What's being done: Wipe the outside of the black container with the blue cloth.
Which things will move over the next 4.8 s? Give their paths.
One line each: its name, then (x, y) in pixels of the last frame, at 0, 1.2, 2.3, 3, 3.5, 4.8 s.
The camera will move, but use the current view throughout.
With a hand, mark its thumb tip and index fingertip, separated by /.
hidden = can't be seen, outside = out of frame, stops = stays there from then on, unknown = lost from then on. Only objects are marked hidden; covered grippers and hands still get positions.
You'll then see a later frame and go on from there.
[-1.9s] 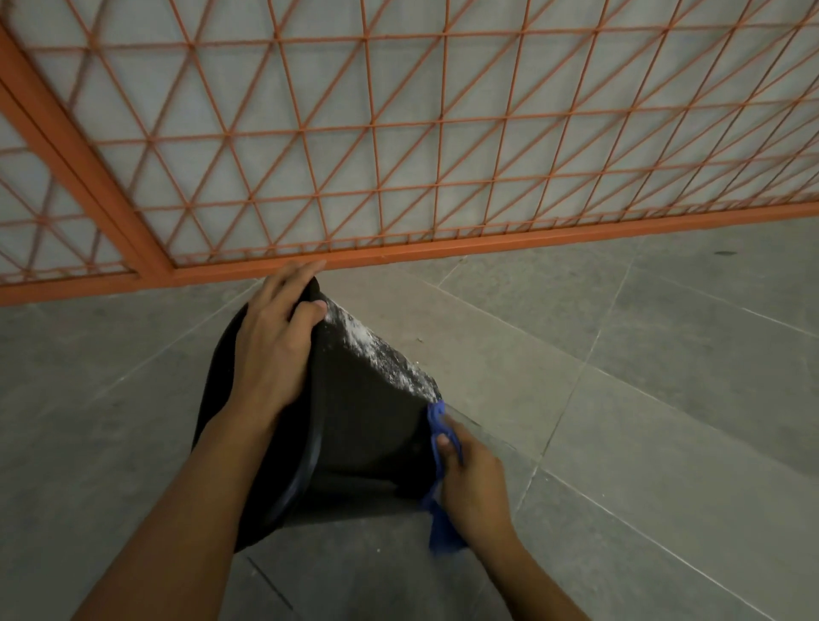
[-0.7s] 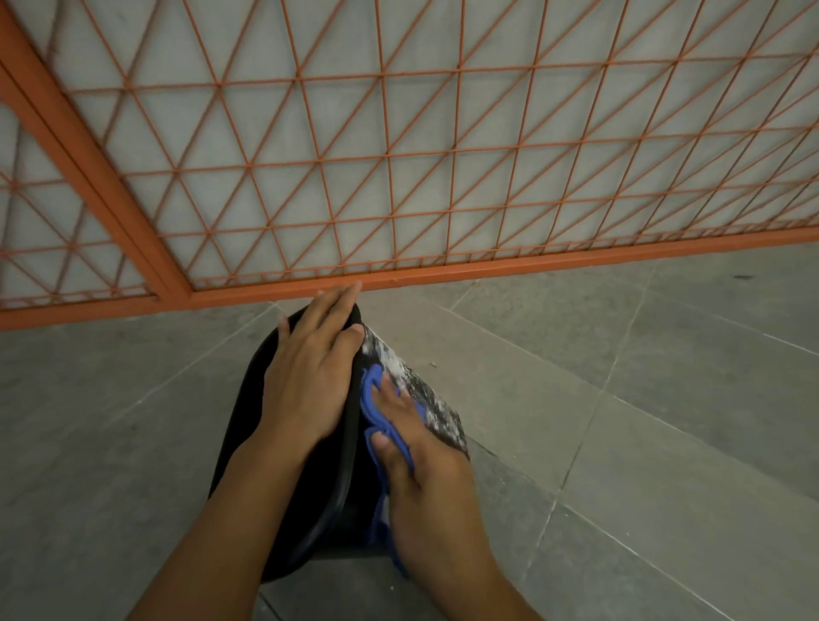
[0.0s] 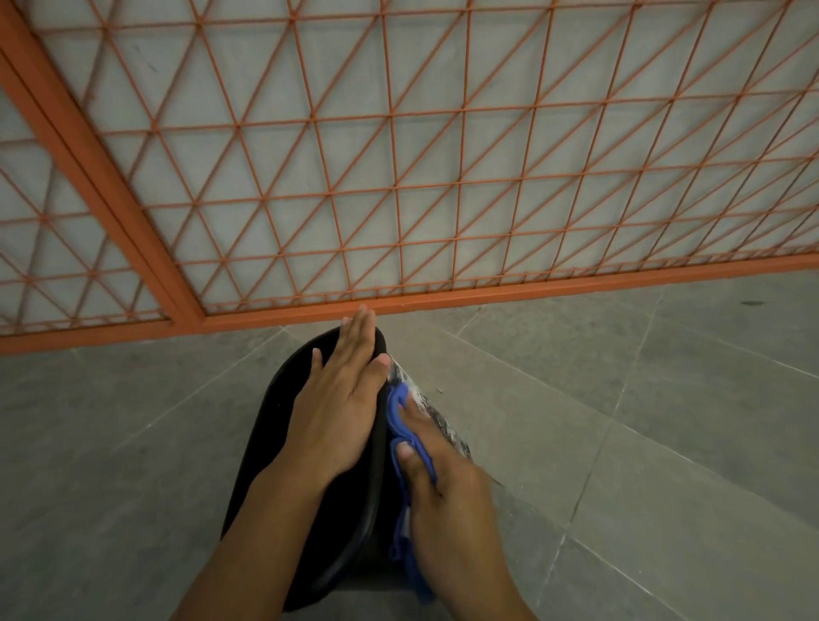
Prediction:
blue cloth: (407, 476) (420, 509) (440, 511) (448, 516) (472, 507) (424, 489)
left hand: (384, 352)/(370, 301) (362, 359)/(358, 304) (355, 356)/(352, 306) (339, 359)/(332, 309) (346, 362)/(340, 307) (359, 363)/(358, 309)
right hand: (396, 433)/(392, 382) (410, 468)/(407, 421) (439, 465)/(432, 427) (445, 474)/(435, 444) (468, 462)/(458, 437) (414, 469)/(406, 416)

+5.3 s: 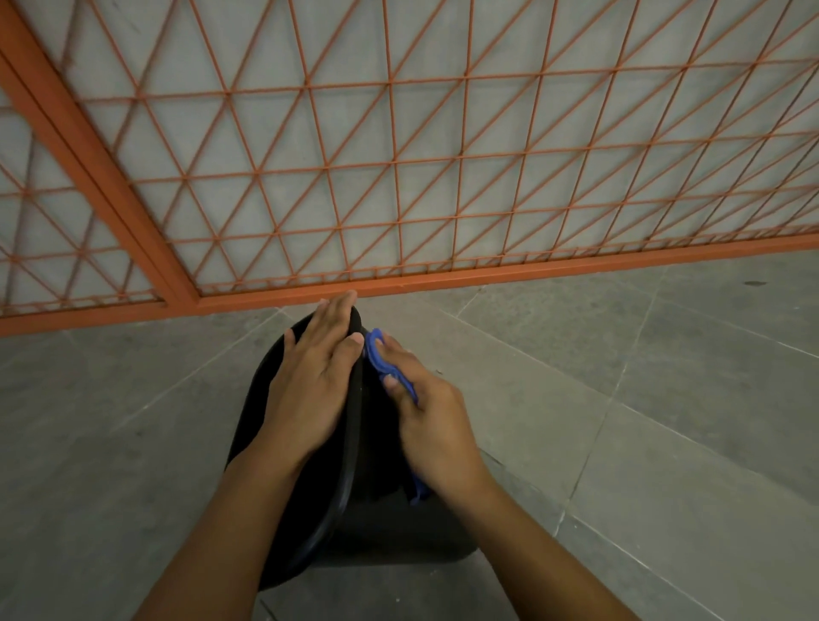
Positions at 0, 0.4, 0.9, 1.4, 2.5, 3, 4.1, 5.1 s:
blue cloth: (399, 403) (396, 396) (400, 411) (413, 409) (441, 435) (441, 451) (470, 474) (487, 477)
left hand: (354, 337)/(354, 286) (358, 336)/(363, 285) (359, 335)/(364, 284) (356, 336)/(359, 285) (354, 335)/(356, 287) (352, 334)/(355, 287) (352, 335)/(357, 285) (372, 328)/(379, 292)
right hand: (385, 379)/(376, 330) (380, 376)/(370, 325) (385, 375)/(376, 332) (404, 369)/(394, 334) (440, 397)/(428, 370) (435, 411)/(424, 379) (468, 428)/(455, 406) (486, 456)/(499, 412)

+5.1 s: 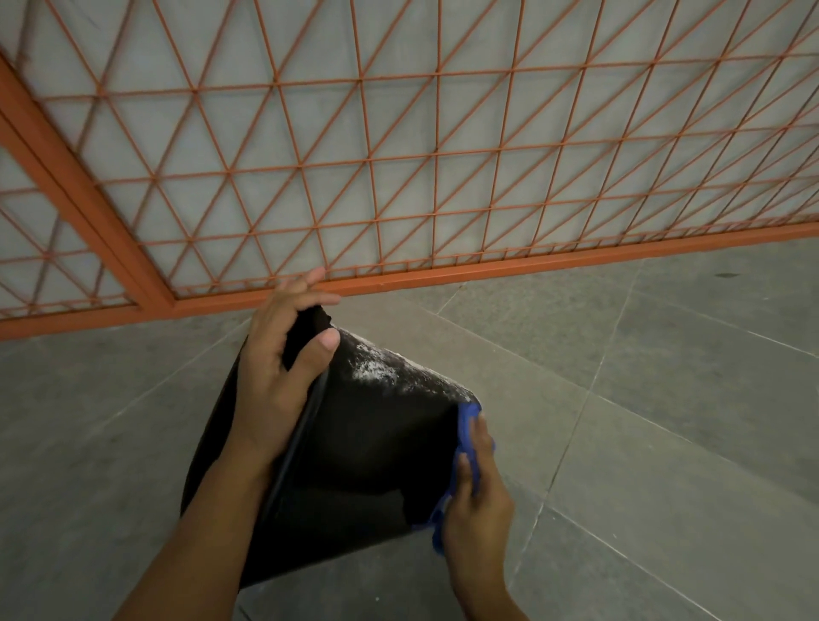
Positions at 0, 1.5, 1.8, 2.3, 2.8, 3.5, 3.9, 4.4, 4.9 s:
black plastic bin: (322, 446) (325, 427) (329, 429) (335, 423) (330, 433) (331, 430) (328, 427) (330, 428) (336, 424)
blue cloth: (461, 471) (366, 416) (389, 406) (395, 381) (399, 394) (398, 394) (419, 402) (400, 429) (357, 460)
left hand: (336, 324)/(343, 288) (351, 303)/(358, 270) (347, 312)/(363, 277) (363, 317)/(357, 256) (385, 330)/(371, 264) (366, 321)/(363, 263) (354, 312)/(353, 264) (354, 311)/(356, 270) (370, 299)/(376, 264)
right hand: (461, 451)/(472, 406) (343, 437)/(341, 364) (368, 420)/(373, 347) (390, 408)/(402, 338) (392, 420)/(400, 338) (394, 400)/(397, 340) (420, 392)/(427, 343) (380, 436)/(402, 372) (279, 495)/(351, 392)

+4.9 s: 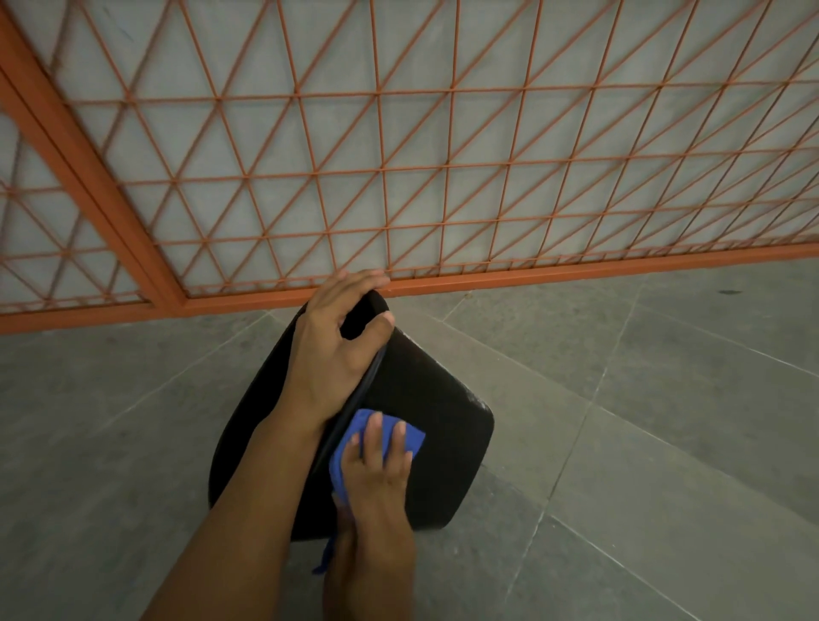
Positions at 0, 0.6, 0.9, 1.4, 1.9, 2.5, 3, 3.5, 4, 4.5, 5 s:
black plastic bin: (351, 425) (345, 421) (347, 421) (343, 421) (343, 418) (347, 426) (347, 430) (356, 454) (347, 459) (355, 465) (359, 457)
blue cloth: (367, 461) (394, 394) (437, 416) (420, 425) (432, 406) (474, 450) (476, 453) (506, 486) (523, 454) (399, 433) (412, 424)
left hand: (387, 306)/(392, 273) (373, 307)/(382, 276) (378, 308)/(387, 279) (343, 305)/(350, 277) (352, 302)/(359, 274) (373, 317)/(383, 284) (374, 320)/(384, 290) (345, 330)/(359, 316) (383, 360)/(333, 266) (372, 357)/(371, 295) (397, 349)/(376, 280)
right hand: (292, 492)/(363, 394) (377, 398)/(393, 344) (424, 412)/(437, 367) (404, 421)/(419, 378) (435, 389)/(432, 352) (489, 416)/(484, 387) (485, 414)/(473, 387) (530, 468)/(511, 464) (522, 423)/(539, 367) (391, 437)/(395, 368) (403, 418)/(402, 353)

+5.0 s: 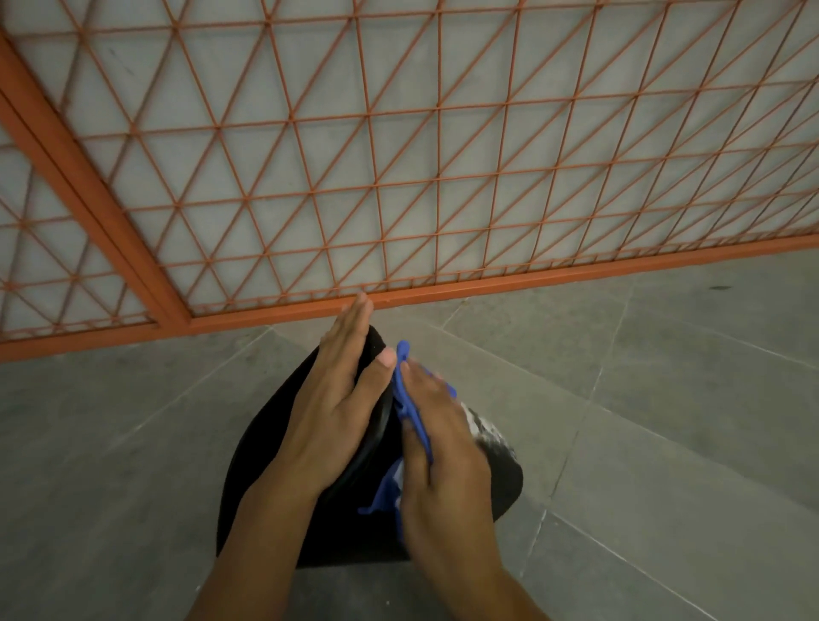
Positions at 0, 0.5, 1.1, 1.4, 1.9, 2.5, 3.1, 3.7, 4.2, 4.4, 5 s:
blue cloth: (409, 425) (409, 431) (424, 446) (417, 445) (412, 459) (401, 441) (400, 440) (407, 463) (452, 469) (446, 469) (459, 481)
left hand: (392, 356)/(372, 292) (371, 350)/(361, 296) (382, 348)/(373, 299) (380, 347)/(372, 299) (381, 358)/(375, 304) (377, 347)/(375, 301) (374, 347)/(377, 307) (376, 354)/(380, 306) (373, 355)/(377, 310) (368, 357)/(373, 314) (370, 358)/(378, 316)
right hand: (401, 420)/(398, 359) (407, 420)/(410, 367) (423, 415)/(420, 374) (419, 416)/(414, 372) (405, 441)/(404, 391) (392, 455)/(393, 395) (397, 455)/(394, 397) (397, 477)/(394, 418) (448, 452)/(450, 401) (444, 450)/(437, 402) (460, 446)/(452, 408)

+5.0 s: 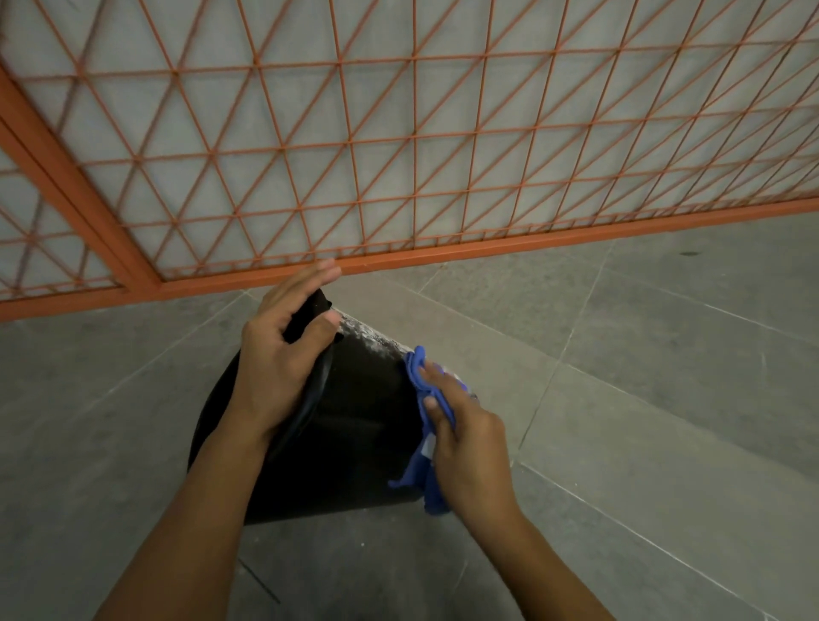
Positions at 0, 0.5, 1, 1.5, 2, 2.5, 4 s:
blue cloth: (426, 429) (466, 434) (450, 426) (464, 444) (429, 441) (392, 411) (357, 407)
left hand: (335, 308)/(344, 268) (317, 315)/(327, 271) (326, 312)/(335, 267) (337, 322)/(345, 272) (343, 325)/(349, 270) (328, 325)/(335, 268) (319, 329)/(323, 267)
right hand: (428, 397)/(421, 361) (468, 393)/(462, 375) (456, 390)/(443, 367) (470, 403)/(463, 380) (427, 410)/(430, 367) (391, 368)/(379, 334) (338, 382)/(320, 328)

